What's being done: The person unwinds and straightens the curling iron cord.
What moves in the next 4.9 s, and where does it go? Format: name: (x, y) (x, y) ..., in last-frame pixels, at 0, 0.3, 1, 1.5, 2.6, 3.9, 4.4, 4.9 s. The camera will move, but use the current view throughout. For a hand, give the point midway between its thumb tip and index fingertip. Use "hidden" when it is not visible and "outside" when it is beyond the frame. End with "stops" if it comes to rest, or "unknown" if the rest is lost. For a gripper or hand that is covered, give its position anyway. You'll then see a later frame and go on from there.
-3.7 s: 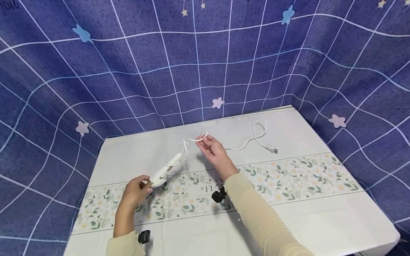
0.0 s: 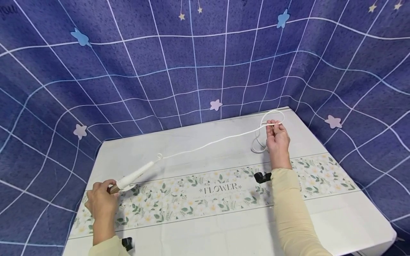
white curling iron with cord: (133, 176) (129, 178) (121, 175) (119, 175) (116, 177) (117, 182) stops
left hand: (111, 187) (106, 189) (102, 191) (103, 193) (102, 198) (101, 203) (100, 201) (100, 200)
right hand: (273, 122) (280, 121) (260, 135) (241, 149) (264, 145) (273, 138) (259, 145) (267, 153)

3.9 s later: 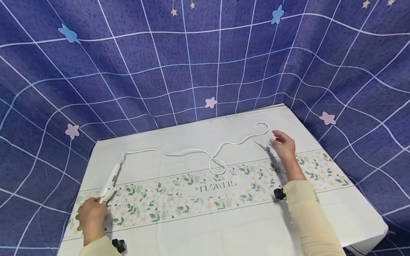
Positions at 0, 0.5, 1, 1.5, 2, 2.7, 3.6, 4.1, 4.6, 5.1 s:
right hand: (268, 135) (255, 143) (262, 150) (287, 158) (300, 163) (286, 154) (210, 148) (207, 141) (241, 118) (242, 123)

